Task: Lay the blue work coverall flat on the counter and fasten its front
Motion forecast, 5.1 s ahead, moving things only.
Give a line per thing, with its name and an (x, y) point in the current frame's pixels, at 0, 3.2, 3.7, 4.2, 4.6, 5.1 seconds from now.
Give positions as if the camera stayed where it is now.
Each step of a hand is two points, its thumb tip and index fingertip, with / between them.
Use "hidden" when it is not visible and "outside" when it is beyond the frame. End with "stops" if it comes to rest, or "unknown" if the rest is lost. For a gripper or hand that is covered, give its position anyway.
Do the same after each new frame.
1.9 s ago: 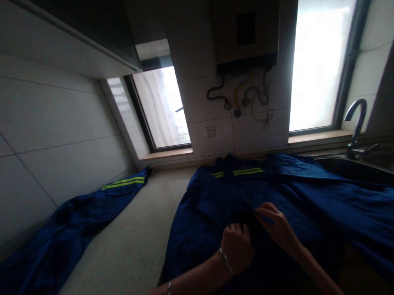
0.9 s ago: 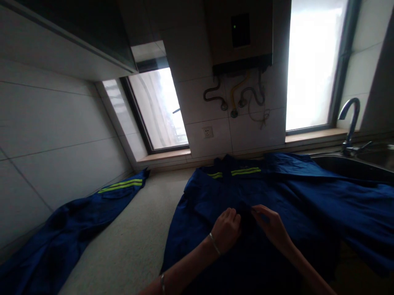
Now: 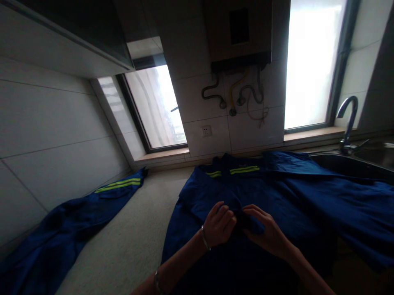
blue coverall jacket with yellow stripes: (243, 217) (238, 215) (234, 215) stops
right hand: (246, 227)/(242, 216) (347, 161)/(346, 174) (282, 165)/(276, 160) (263, 197)/(258, 202) (227, 212)/(228, 208) (234, 215)/(231, 217)

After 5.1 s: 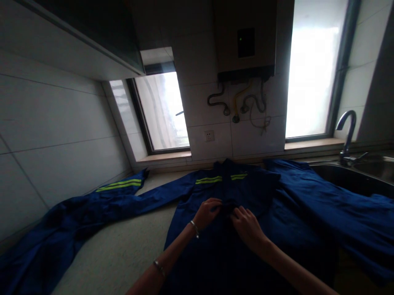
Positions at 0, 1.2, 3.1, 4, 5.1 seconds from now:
blue coverall jacket with yellow stripes: (236, 223) (237, 224) hidden (231, 207) (228, 202)
left hand: (220, 208)/(224, 206) (239, 216)/(241, 215) unknown
right hand: (236, 221)/(233, 222) (251, 223)/(241, 221) unknown

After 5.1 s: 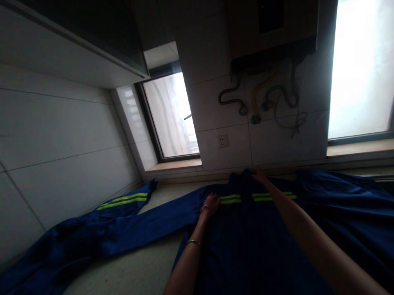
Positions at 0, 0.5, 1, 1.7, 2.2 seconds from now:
blue coverall jacket with yellow stripes: (252, 236) (256, 240) (255, 244) (258, 245) (259, 247)
left hand: (220, 198)/(221, 198) (222, 195)/(216, 184) unknown

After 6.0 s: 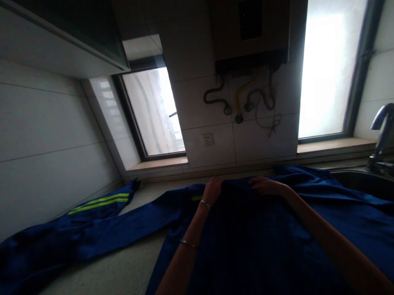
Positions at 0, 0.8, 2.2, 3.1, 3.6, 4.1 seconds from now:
left hand: (220, 185)/(225, 181) (236, 182)/(233, 188) (252, 202)/(252, 200) (229, 188)/(222, 183) (218, 180)/(218, 182) (214, 173)/(214, 175)

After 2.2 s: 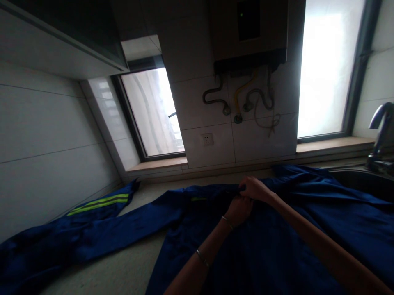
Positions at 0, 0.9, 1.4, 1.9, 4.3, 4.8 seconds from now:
blue coverall jacket with yellow stripes: (238, 234) (238, 234) (237, 235) (237, 234) (235, 227) (233, 227)
left hand: (252, 202)/(251, 200) (229, 188)/(221, 183) (218, 180)/(217, 182) (213, 173)/(213, 175) (217, 200)/(213, 193) (218, 201)/(214, 193)
right hand: (242, 191)/(239, 188) (246, 174)/(242, 175) (226, 193)/(223, 196) (222, 194)/(221, 188) unknown

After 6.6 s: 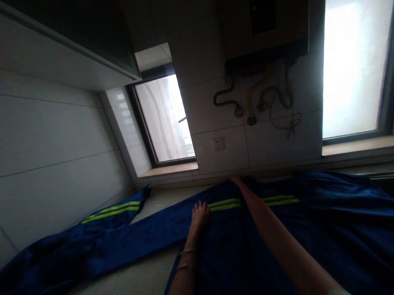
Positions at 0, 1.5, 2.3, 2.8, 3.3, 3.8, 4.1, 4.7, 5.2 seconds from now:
blue coverall jacket with yellow stripes: (252, 239) (253, 240) (254, 241) (256, 242) (256, 245) (260, 256) (266, 275) outside outside
right hand: (228, 179)/(230, 178) (262, 178)/(260, 177) (254, 188)/(259, 183) (282, 193)/(277, 186) unknown

